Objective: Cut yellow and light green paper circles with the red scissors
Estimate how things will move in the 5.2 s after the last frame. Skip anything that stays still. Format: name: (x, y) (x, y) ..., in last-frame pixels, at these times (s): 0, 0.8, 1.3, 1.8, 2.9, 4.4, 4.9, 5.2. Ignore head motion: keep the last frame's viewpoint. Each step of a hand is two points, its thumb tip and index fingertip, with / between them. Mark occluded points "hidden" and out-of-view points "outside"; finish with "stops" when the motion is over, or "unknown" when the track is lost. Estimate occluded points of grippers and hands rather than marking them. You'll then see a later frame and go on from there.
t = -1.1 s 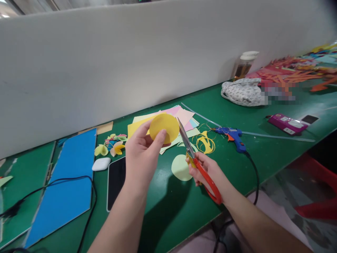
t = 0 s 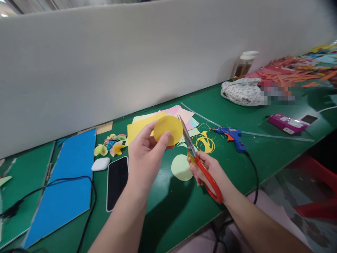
yellow paper circle: (168, 130) (167, 130) (171, 131) (181, 135) (193, 148) (170, 129) (179, 134) (169, 130)
red-handled scissors: (197, 160) (197, 159) (205, 149) (203, 144) (219, 144) (200, 157) (199, 158) (196, 161)
left hand: (173, 131)/(166, 121) (171, 129)/(164, 119) (175, 132)/(168, 123) (183, 141)/(175, 124) (196, 155)/(187, 128) (172, 130)/(166, 122) (183, 136)/(180, 132) (175, 131)/(173, 129)
right hand: (184, 166)/(188, 163) (184, 167)/(190, 165) (197, 149)/(195, 152) (193, 152)/(199, 145) (201, 151)/(206, 144) (187, 165)/(189, 155) (186, 166)/(189, 157) (185, 166)/(186, 161)

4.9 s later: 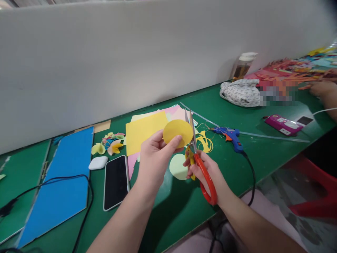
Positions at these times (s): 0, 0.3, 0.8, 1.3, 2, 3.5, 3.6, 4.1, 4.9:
yellow paper circle: (178, 133) (168, 129) (171, 130) (166, 128) (167, 129) (166, 129) (166, 129) (164, 128) (161, 127)
left hand: (182, 135)/(179, 131) (174, 130)/(172, 128) (176, 134)/(175, 131) (171, 130)/(170, 128) (173, 132)/(172, 130) (172, 130)/(170, 127) (172, 130)/(169, 126) (170, 130)/(165, 123) (165, 128)/(159, 119)
right hand: (184, 165)/(187, 156) (183, 165)/(185, 160) (184, 163)/(186, 159) (180, 167)/(185, 162) (182, 164)/(186, 162) (182, 164)/(186, 161) (181, 165)/(186, 161) (180, 167)/(187, 163) (180, 170)/(187, 164)

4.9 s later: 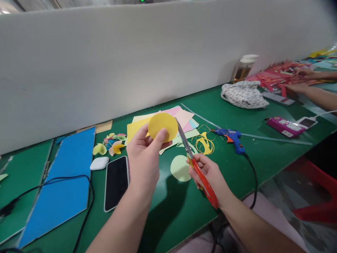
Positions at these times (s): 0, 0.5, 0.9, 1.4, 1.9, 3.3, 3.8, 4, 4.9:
yellow paper circle: (163, 128) (169, 130) (194, 149) (194, 153) (176, 134) (173, 134) (171, 132) (171, 132) (169, 130)
red-handled scissors: (194, 161) (199, 156) (225, 144) (226, 144) (205, 153) (200, 159) stops
left hand: (166, 129)/(160, 120) (172, 131)/(165, 121) (196, 152)/(192, 135) (200, 156)/(196, 141) (186, 136)/(180, 133) (181, 135)/(176, 135) (181, 135)/(172, 127) (179, 133)/(171, 126) (177, 131)/(167, 122)
right hand: (181, 172)/(189, 165) (189, 162)/(190, 159) (206, 151)/(208, 143) (203, 153)/(209, 145) (191, 163)/(196, 151) (185, 166)/(192, 158) (186, 167)/(192, 160) (186, 167)/(192, 160) (186, 168)/(195, 162)

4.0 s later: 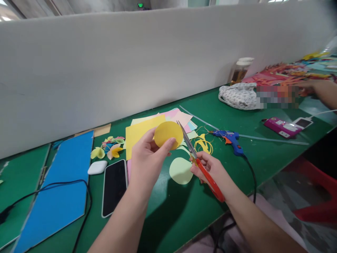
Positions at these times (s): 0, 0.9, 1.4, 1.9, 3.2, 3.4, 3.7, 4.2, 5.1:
yellow paper circle: (168, 136) (167, 134) (169, 135) (170, 136) (167, 134) (166, 133) (183, 146) (191, 156) (191, 157)
red-handled scissors: (198, 161) (198, 161) (199, 160) (198, 160) (199, 161) (199, 161) (207, 153) (213, 152) (220, 150)
left hand: (177, 136)/(169, 129) (174, 134)/(165, 126) (175, 135)/(167, 128) (178, 138)/(170, 130) (172, 134)/(162, 124) (171, 134)/(161, 123) (184, 147)/(174, 124) (189, 150)/(181, 128) (196, 155)/(187, 132)
right hand: (184, 170)/(191, 163) (185, 171)/(193, 164) (186, 169)/(191, 161) (185, 167)/(191, 161) (185, 171)/(193, 164) (185, 171)/(194, 165) (194, 159)/(198, 156) (193, 164)/(199, 152) (197, 159)/(205, 149)

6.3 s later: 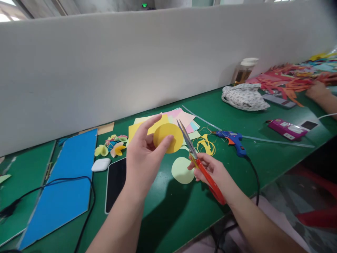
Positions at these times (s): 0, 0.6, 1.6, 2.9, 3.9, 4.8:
yellow paper circle: (168, 138) (169, 139) (168, 139) (166, 138) (164, 137) (161, 136)
left hand: (172, 135)/(160, 116) (172, 138)/(161, 116) (171, 138)/(160, 117) (170, 135)/(157, 115) (168, 135)/(154, 114) (164, 132)/(151, 114)

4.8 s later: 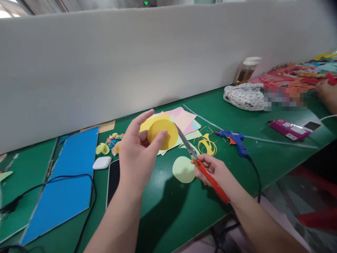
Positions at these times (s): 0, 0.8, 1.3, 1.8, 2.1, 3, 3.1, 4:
yellow paper circle: (163, 134) (161, 133) (162, 134) (168, 139) (169, 139) (169, 140) (169, 140) (166, 138)
left hand: (166, 131)/(153, 112) (164, 130)/(151, 111) (166, 131)/(153, 112) (172, 137)/(160, 114) (172, 137)/(162, 115) (172, 138)/(162, 115) (173, 138)/(163, 115) (170, 134)/(158, 113)
right hand: (188, 175)/(192, 166) (188, 175)/(193, 167) (188, 174)/(189, 165) (191, 171)/(189, 163) (194, 170)/(189, 164) (192, 171)/(189, 164) (193, 171)/(189, 164) (190, 174)/(191, 166)

